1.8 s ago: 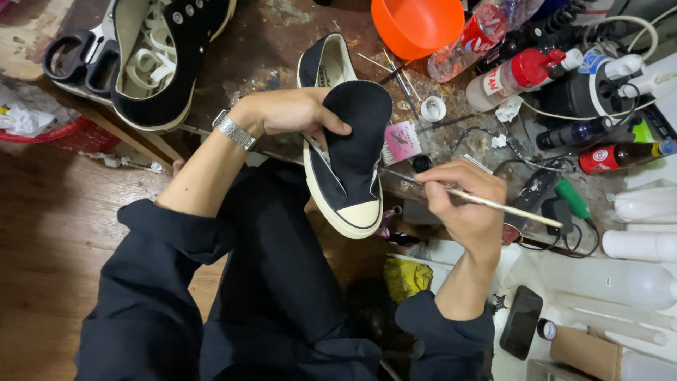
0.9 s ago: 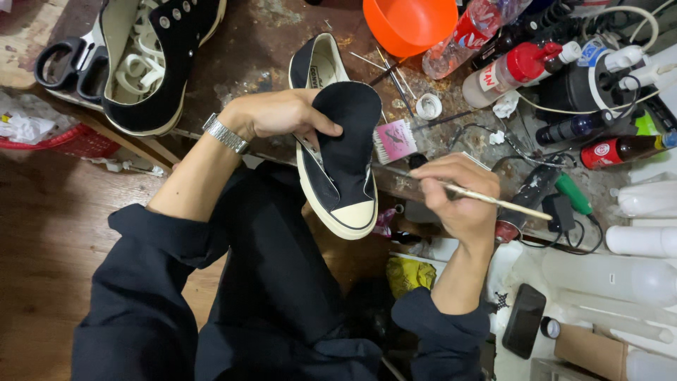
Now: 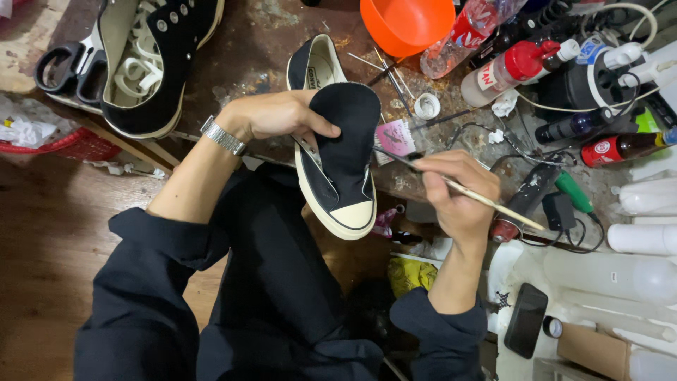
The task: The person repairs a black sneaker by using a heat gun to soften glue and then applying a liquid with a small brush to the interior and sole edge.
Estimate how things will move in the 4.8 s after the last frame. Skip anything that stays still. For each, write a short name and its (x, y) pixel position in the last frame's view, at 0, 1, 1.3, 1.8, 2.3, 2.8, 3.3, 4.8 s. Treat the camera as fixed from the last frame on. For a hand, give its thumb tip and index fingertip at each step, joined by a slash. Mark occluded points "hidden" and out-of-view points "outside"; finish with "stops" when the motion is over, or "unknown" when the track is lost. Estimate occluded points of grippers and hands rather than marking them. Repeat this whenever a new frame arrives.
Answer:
black sneaker with cream toe cap: (333, 139) (338, 136) (342, 137) (342, 137) (338, 138) (339, 137) (345, 138) (351, 133)
wooden-handled paintbrush: (458, 187) (496, 211) (451, 232) (429, 221) (436, 217) (466, 208) (475, 173) (469, 138)
black heat gun with red nozzle: (527, 197) (527, 197) (527, 197) (527, 197) (527, 197) (527, 197) (527, 197) (559, 176)
left hand: (344, 136)/(353, 120) (340, 144)/(337, 158) (340, 147)/(339, 150) (337, 147)/(341, 143) (342, 149)/(343, 143) (334, 142)/(332, 155) (330, 144)/(332, 158) (344, 121)/(348, 128)
right hand: (423, 168)/(417, 167) (494, 192)/(483, 179) (435, 208)/(422, 202) (411, 188)/(400, 186) (410, 184)/(400, 179) (437, 172)/(428, 163) (479, 159)/(479, 144) (578, 177)/(611, 174)

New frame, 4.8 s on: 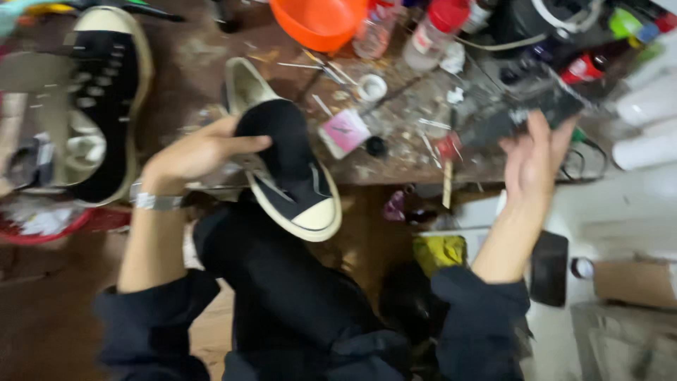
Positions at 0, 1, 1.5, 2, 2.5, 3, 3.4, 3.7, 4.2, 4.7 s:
black sneaker with cream toe cap: (281, 150) (279, 156) (279, 156) (283, 157) (281, 157) (279, 158) (278, 159) (275, 160) stops
wooden-handled paintbrush: (449, 167) (449, 167) (449, 167) (449, 167) (449, 167) (449, 167) (449, 167) (409, 114) (420, 108) (383, 96)
black heat gun with red nozzle: (510, 122) hidden hidden (557, 52) (505, 110) (481, 134) (467, 135) stops
left hand: (269, 143)/(278, 147) (268, 148)/(283, 163) (268, 146)/(282, 162) (260, 146)/(281, 128) (257, 144)/(279, 130) (254, 153)/(273, 144) (251, 160)/(267, 156) (256, 158)/(268, 157) (254, 162)/(269, 154) (247, 161)/(268, 150)

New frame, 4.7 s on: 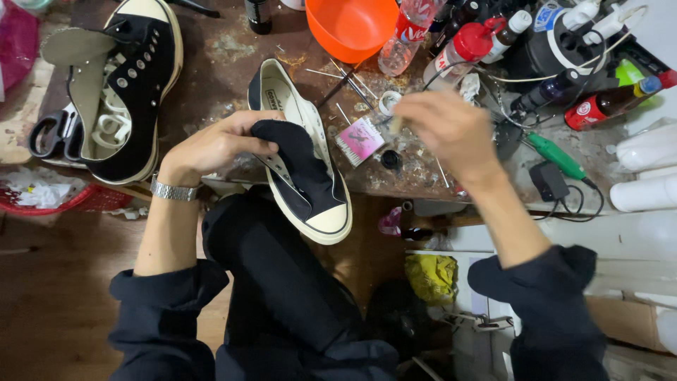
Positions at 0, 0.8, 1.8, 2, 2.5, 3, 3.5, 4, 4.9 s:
black sneaker with cream toe cap: (299, 152) (294, 158) (287, 171) (286, 173) (299, 178) (312, 176) (311, 176) (303, 171) (298, 174)
wooden-handled paintbrush: (410, 106) (367, 89) stops
black heat gun with red nozzle: (501, 143) (490, 160) (507, 278) (468, 324) (474, 288) (517, 313) (505, 292) (464, 275) (462, 283)
left hand: (275, 150)/(296, 142) (276, 154)/(287, 154) (271, 151)/(290, 128) (268, 157)/(286, 128) (279, 175)/(287, 159) (236, 137)/(290, 146) (231, 129)/(284, 145) (228, 128)/(282, 149) (228, 137)/(275, 156)
right hand: (407, 109)/(399, 109) (486, 140)/(494, 149) (551, 289)/(593, 241) (485, 317)/(540, 269) (470, 279)/(523, 262) (476, 288)/(527, 274) (482, 282)/(526, 265) (464, 276)/(514, 264) (470, 288)/(520, 274)

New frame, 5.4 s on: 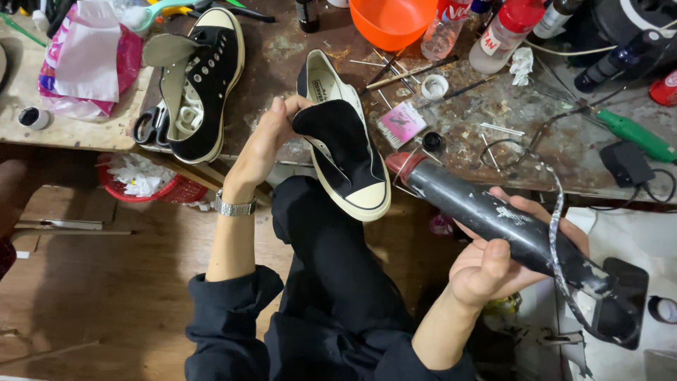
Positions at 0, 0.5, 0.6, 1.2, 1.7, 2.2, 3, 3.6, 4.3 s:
black heat gun with red nozzle: (495, 220) (494, 221) (488, 221) (513, 208) (512, 209) (511, 211) (492, 207) (487, 210) (494, 207)
left hand: (280, 98)/(322, 121) (280, 99)/(320, 124) (280, 98)/(319, 125) (313, 115)/(325, 117) (312, 118)/(322, 121) (321, 135)/(321, 125) stops
right hand: (502, 237)/(559, 225) (499, 237)/(556, 227) (493, 235)/(550, 225) (514, 225)/(574, 211) (512, 224)/(575, 208) (510, 226)/(570, 207) (491, 217)/(543, 206) (484, 221)/(542, 210) (490, 218)/(545, 202)

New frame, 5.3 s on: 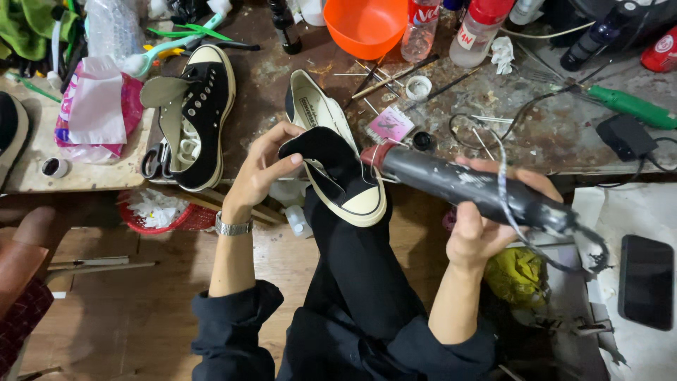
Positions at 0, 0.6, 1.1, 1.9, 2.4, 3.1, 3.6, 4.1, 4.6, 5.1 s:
right hand: (467, 198)/(519, 178) (453, 200)/(511, 179) (463, 200)/(521, 177) (463, 199)/(529, 175) (461, 194)/(520, 167) (465, 189)/(520, 160) (457, 177)/(515, 154) (476, 188)/(512, 171) (481, 198)/(531, 185) (481, 189)/(523, 184)

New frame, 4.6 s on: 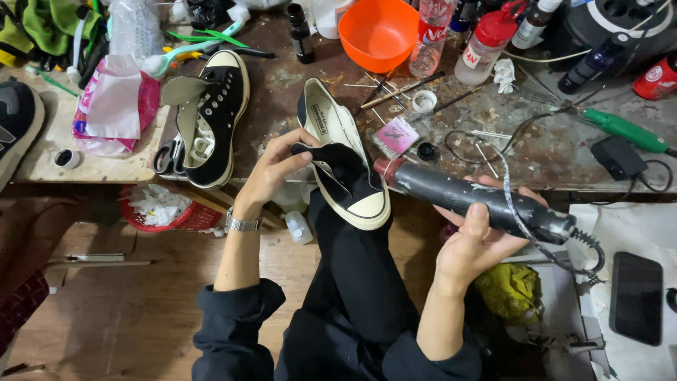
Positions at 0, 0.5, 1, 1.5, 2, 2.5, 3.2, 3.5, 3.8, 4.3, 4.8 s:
black heat gun with red nozzle: (474, 199) (469, 196) (463, 194) (462, 195) (461, 192) (462, 194) (463, 195) (463, 191) (463, 194) (462, 199) (462, 202)
right hand: (485, 203)/(531, 194) (485, 196)/(523, 194) (476, 196)/(518, 196) (482, 198)/(516, 197) (482, 193)/(511, 195) (485, 196)/(512, 195) (483, 191)/(516, 193) (488, 195)/(518, 193) (487, 200)/(518, 196) (487, 212)/(516, 203) (478, 209)/(513, 206)

